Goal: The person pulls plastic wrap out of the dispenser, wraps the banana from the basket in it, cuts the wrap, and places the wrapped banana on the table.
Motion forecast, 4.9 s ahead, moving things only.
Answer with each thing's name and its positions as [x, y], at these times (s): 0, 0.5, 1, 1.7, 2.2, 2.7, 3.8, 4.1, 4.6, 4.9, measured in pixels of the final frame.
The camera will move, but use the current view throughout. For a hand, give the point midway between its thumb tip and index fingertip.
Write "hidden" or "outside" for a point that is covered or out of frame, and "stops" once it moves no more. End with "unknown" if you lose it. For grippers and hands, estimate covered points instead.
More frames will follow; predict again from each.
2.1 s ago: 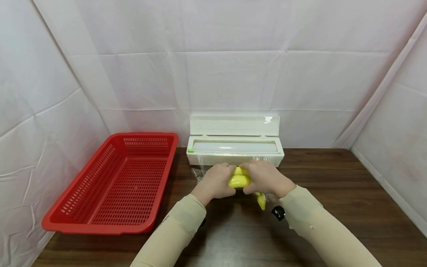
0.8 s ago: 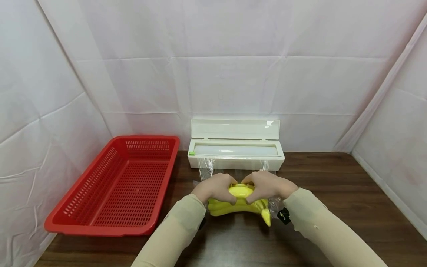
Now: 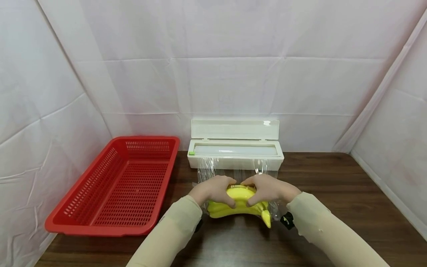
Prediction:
right hand: [244, 194] [244, 191] [244, 191] [242, 189] [242, 189] [242, 187] [244, 180] [247, 176] [253, 171] [257, 168]

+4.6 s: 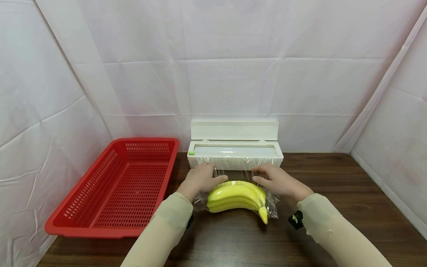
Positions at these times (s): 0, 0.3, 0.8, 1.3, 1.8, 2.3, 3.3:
left hand: [222, 170] [219, 168] [214, 171] [205, 161] [201, 159] [196, 160] [198, 161]
right hand: [253, 172] [257, 168] [264, 162] [268, 157] [271, 156] stops

